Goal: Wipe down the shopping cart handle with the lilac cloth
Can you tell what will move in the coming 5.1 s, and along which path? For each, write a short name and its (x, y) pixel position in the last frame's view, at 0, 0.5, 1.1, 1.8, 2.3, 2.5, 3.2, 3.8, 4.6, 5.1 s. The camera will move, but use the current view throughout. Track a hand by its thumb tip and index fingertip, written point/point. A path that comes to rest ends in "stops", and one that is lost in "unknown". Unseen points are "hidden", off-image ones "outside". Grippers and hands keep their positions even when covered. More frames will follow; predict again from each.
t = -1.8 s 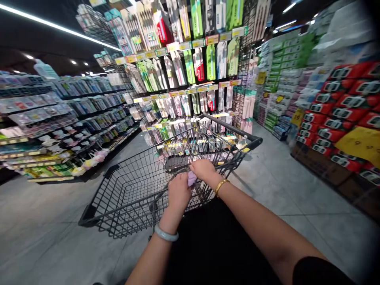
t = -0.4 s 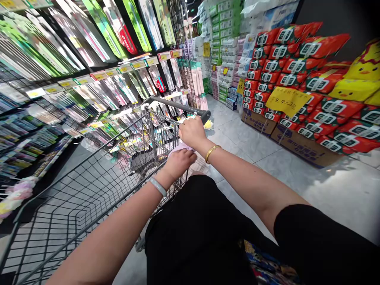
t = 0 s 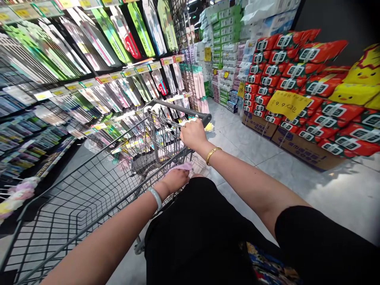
lilac cloth: (184, 167) (187, 159) (186, 161) (197, 142) (193, 146) (196, 133) (186, 162) (183, 152) (173, 155) (180, 149)
black wire shopping cart: (122, 182) (120, 181) (118, 172) (129, 161) (131, 160) (131, 161) (130, 165) (125, 173) (123, 182) (129, 177)
left hand: (186, 178)/(187, 180) (188, 175)/(189, 177) (187, 150)/(187, 141) (186, 149)/(186, 148) (185, 143)/(186, 152) (185, 143)/(185, 154) (184, 144)/(185, 153) (163, 161)/(160, 171) (149, 175)/(145, 190) (161, 163)/(158, 177)
right hand: (181, 132)/(184, 133) (180, 132)/(184, 134) (177, 173)/(184, 145) (196, 147)/(196, 134) (194, 149)/(193, 143) (195, 141)/(195, 134) (189, 166)/(183, 158) (187, 160)/(181, 151) (178, 161)/(170, 155) (185, 153)/(179, 147)

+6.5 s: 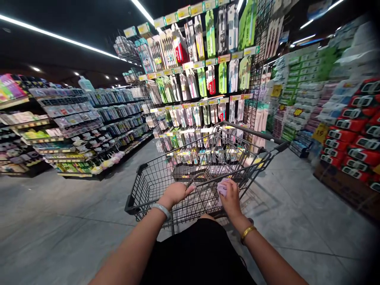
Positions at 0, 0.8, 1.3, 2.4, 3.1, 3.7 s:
lilac cloth: (222, 188) (204, 188) (191, 191) (193, 185) (180, 192) (172, 196)
black wire shopping cart: (196, 182) (195, 178) hidden (192, 175) stops
right hand: (223, 190)/(222, 182) (209, 193)/(203, 186) (194, 198)/(187, 189) (200, 192)/(192, 184) (174, 189)/(180, 187) (157, 193)/(166, 196)

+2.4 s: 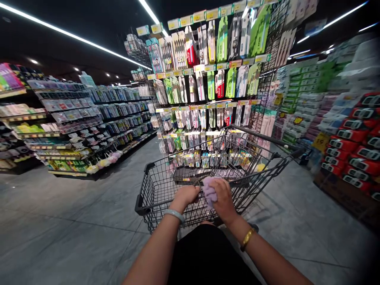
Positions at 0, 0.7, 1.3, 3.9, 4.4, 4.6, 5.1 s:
lilac cloth: (209, 191) (193, 198) (185, 202) (192, 197) (199, 189) (202, 186) (206, 184)
left hand: (199, 189)/(196, 202) (173, 190)/(171, 199) (164, 190)/(168, 193) (182, 183)/(181, 189) (193, 180)/(192, 185) (194, 182)/(192, 188) (193, 184)/(190, 200)
right hand: (216, 198)/(209, 190) (188, 195)/(193, 192) (170, 198)/(178, 201) (190, 195)/(190, 194) (196, 190)/(199, 188) (199, 189)/(201, 187) (202, 187)/(204, 187)

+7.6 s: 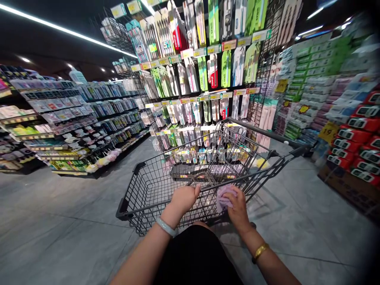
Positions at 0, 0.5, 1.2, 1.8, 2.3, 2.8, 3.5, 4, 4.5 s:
lilac cloth: (224, 196) (228, 201) (237, 186) (236, 194) (244, 192) (243, 195) (219, 204) (210, 211) (203, 203)
left hand: (201, 185)/(193, 198) (228, 180)/(215, 192) (229, 182)/(214, 195) (228, 182)/(213, 195) (228, 182)/(213, 195) (228, 183)/(213, 195) (214, 186)/(205, 192) (186, 192)/(179, 201) (185, 194)/(179, 200)
right hand: (233, 202)/(224, 195) (236, 204)/(227, 196) (243, 192)/(238, 184) (241, 199)/(237, 192) (247, 198)/(244, 191) (247, 199)/(246, 192) (225, 202)/(229, 198) (211, 207)/(216, 204) unknown

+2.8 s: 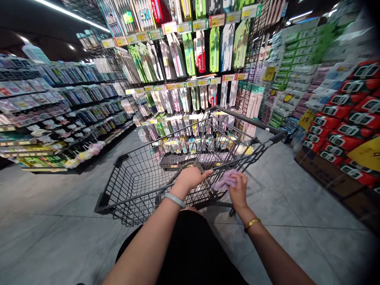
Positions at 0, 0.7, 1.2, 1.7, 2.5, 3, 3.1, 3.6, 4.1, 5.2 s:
lilac cloth: (227, 180) (205, 190) (197, 197) (189, 190) (173, 178) (157, 190) (155, 190) (147, 195) (150, 199) (141, 217)
black wire shopping cart: (182, 168) (184, 168) (184, 169) (180, 171) (180, 174) (184, 170) (184, 169) (182, 172) (180, 175) (172, 190)
left hand: (213, 170)/(199, 182) (199, 173)/(191, 179) (171, 181)/(165, 190) (170, 183)/(165, 189) (168, 190)/(176, 173) (152, 198)/(160, 183) (150, 199)/(157, 184) (138, 201)/(148, 187) (141, 205)/(149, 194) (132, 224)/(139, 208)
right hand: (231, 183)/(230, 177) (211, 187)/(214, 184) (197, 193)/(203, 190) unknown

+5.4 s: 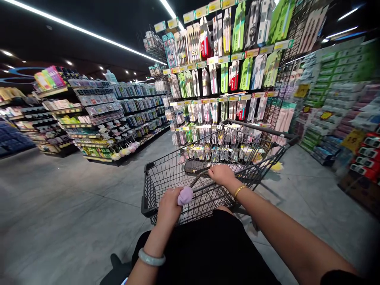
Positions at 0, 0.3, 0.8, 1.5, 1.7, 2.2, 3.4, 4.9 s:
lilac cloth: (185, 196) (186, 199) (190, 202) (201, 192) (200, 197) (194, 205) (188, 225) (200, 199)
black wire shopping cart: (205, 179) (197, 179) (185, 182) (178, 182) (179, 181) (180, 182) (176, 185) (167, 183)
left hand: (177, 201)/(183, 189) (176, 207)/(182, 193) (181, 215)/(183, 197) (195, 203)/(195, 195) (193, 207)/(198, 196) (189, 216)/(190, 210) (182, 231)/(189, 217) (194, 201)/(199, 194)
right hand: (209, 170)/(213, 175) (206, 169)/(211, 174) (203, 165)/(206, 169) (194, 174)/(193, 176) (202, 178)/(196, 175) (190, 187)/(187, 190) (194, 192)/(185, 188) (190, 184)/(184, 186)

